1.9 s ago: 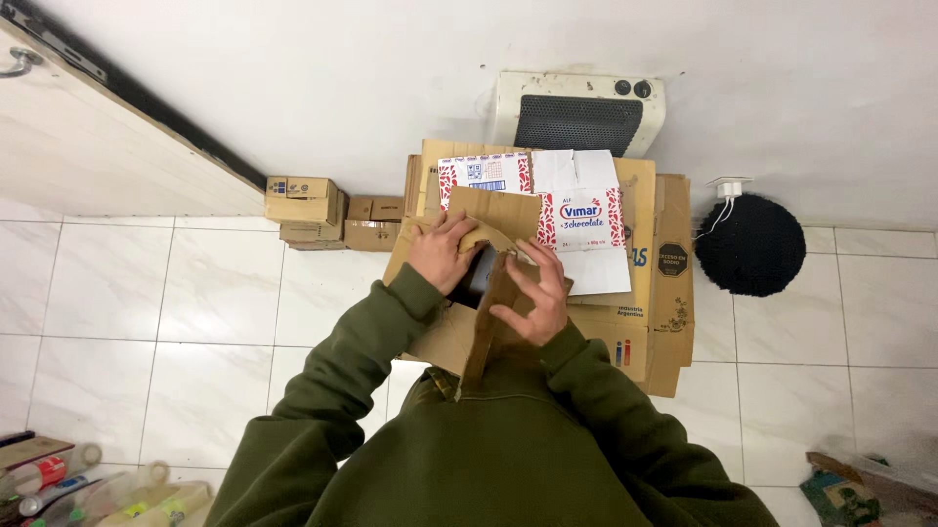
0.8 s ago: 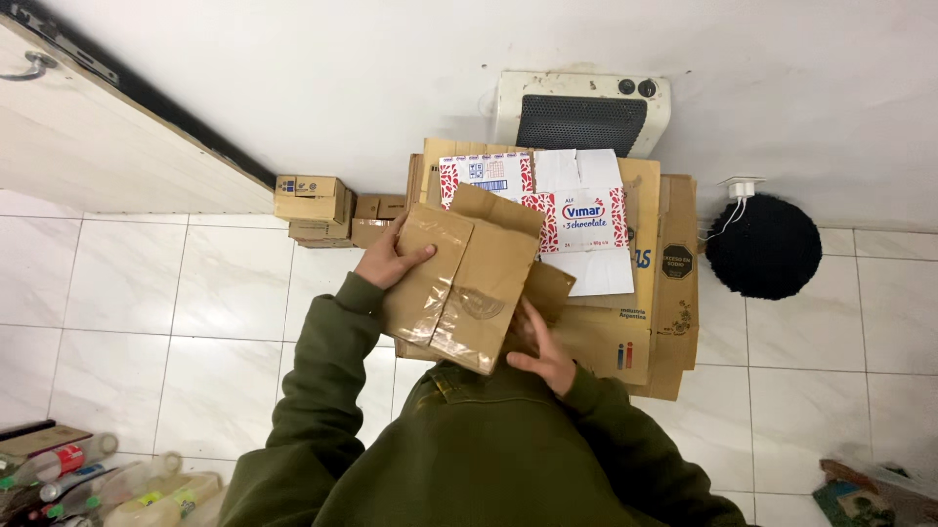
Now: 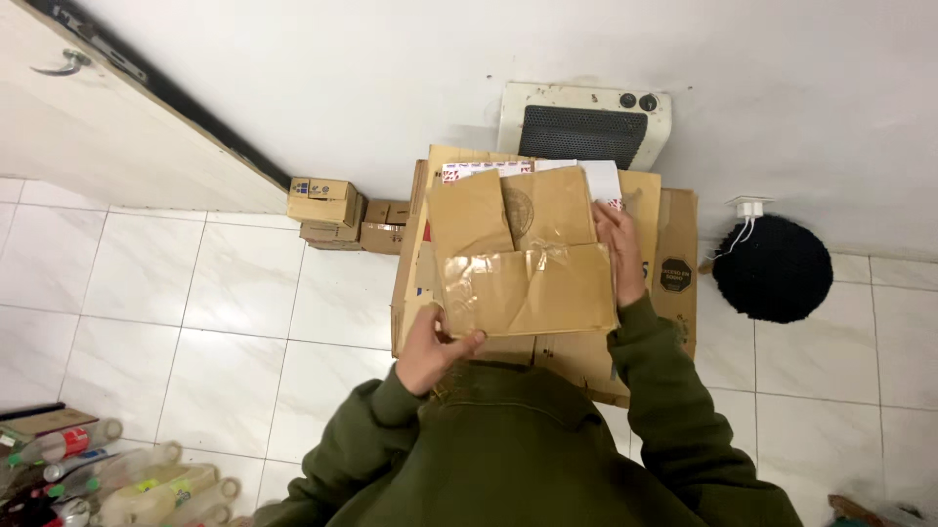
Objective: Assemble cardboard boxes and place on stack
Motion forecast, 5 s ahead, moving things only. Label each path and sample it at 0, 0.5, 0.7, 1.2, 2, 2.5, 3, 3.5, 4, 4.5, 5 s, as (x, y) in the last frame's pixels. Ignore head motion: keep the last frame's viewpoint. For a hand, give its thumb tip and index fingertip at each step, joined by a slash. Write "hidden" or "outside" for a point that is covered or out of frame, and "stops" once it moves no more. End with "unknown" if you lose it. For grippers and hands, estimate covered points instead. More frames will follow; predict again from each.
brown cardboard box: (522, 256) (523, 303) (496, 298) (501, 315) (503, 314) (500, 312) (503, 313) (496, 312) (492, 319) (523, 211) (534, 225)
left hand: (482, 329)/(450, 324) (576, 393)/(571, 403) (560, 403)/(560, 393) (492, 301)/(510, 251) (529, 318)/(538, 250) (519, 256)/(517, 248) (531, 316)/(543, 278) (430, 245)/(427, 241) (398, 256)/(410, 257) (419, 250)/(435, 227) (474, 278)/(457, 239)
right hand: (609, 232)/(600, 196) (540, 263)/(534, 219) (506, 284)/(529, 235) (497, 296)/(532, 246) (553, 286)/(570, 256) (508, 295)/(536, 251) (525, 291)/(547, 253) (583, 281)/(575, 279) (598, 289)/(570, 276) (610, 277)/(598, 250) (560, 303)/(593, 263)

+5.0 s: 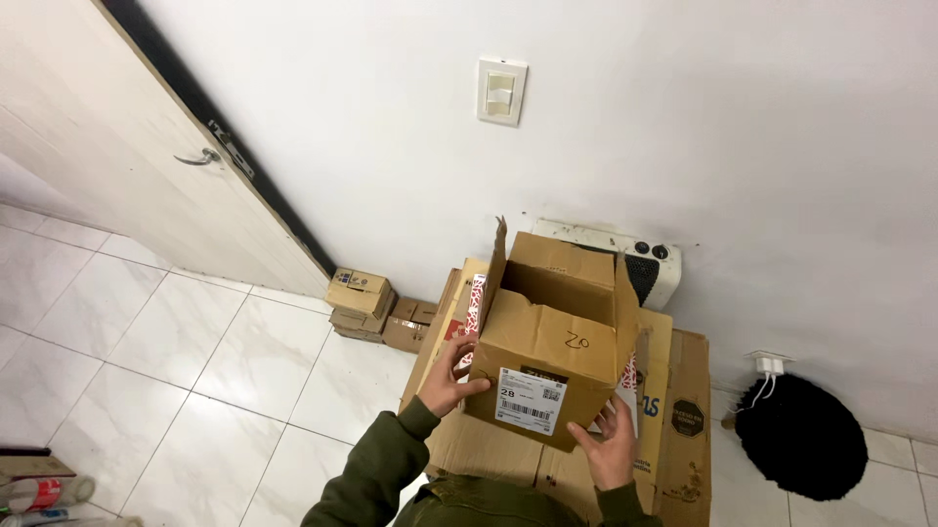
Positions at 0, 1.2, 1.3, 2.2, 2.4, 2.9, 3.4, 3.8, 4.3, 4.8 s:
brown cardboard box: (551, 340) (547, 331) (545, 329) (555, 344) (560, 353) (549, 349) (553, 356) (553, 356) (548, 350) (558, 363)
left hand: (489, 381)/(478, 342) (475, 376)/(476, 340) (473, 376)/(477, 344) (482, 360)/(485, 318) (520, 397)/(519, 342) (567, 355)/(571, 304) (567, 324)/(572, 294) (584, 317)/(585, 303) (548, 311)/(545, 282) (517, 378)/(496, 388)
right hand: (569, 422)/(605, 387) (587, 322)/(642, 281) (577, 303)/(643, 263) (588, 376)/(600, 355) (667, 366)/(697, 344) (586, 322)/(612, 282) (590, 342)/(604, 330) (566, 366)/(574, 363) (550, 417)/(595, 378) (594, 387)/(627, 381)

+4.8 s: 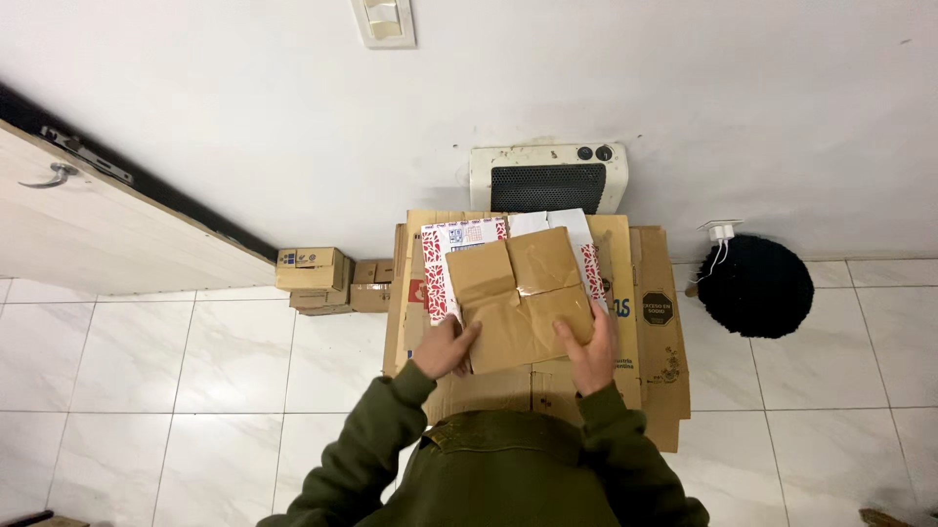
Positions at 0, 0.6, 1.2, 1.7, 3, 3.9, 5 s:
brown cardboard box: (520, 299) (500, 326) (512, 329) (514, 331) (507, 328) (296, 405) (316, 299)
left hand: (484, 324)/(467, 337) (526, 353)/(527, 345) (534, 330)/(547, 276) (543, 274)/(539, 267) (440, 340)/(445, 316) (248, 462)/(238, 427) (291, 315)/(289, 296)
right hand: (559, 315)/(591, 298) (511, 304)/(545, 266) (542, 304)/(569, 270) (526, 317)/(554, 277) (571, 333)/(560, 316) (343, 401)/(360, 367) (336, 306)/(360, 296)

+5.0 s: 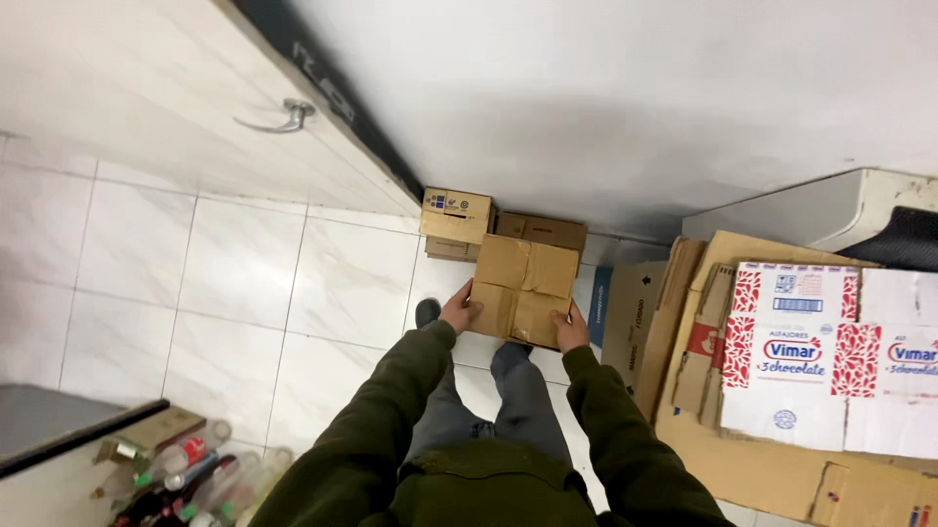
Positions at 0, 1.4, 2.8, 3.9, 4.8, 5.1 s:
brown cardboard box: (522, 290) (525, 226) stops
white and red Vimar box: (843, 359) (843, 359) (843, 359) (843, 359) (860, 338) outside
left hand: (486, 301)/(477, 271) (494, 258)/(491, 267) (630, 424)/(623, 421) (703, 406)/(713, 352) (718, 368)/(715, 355) (825, 399)/(822, 388)
right hand: (550, 306)/(568, 293) (488, 272)/(513, 258) (662, 494)/(659, 489) (823, 425)/(883, 376) (875, 388)/(880, 375) outside

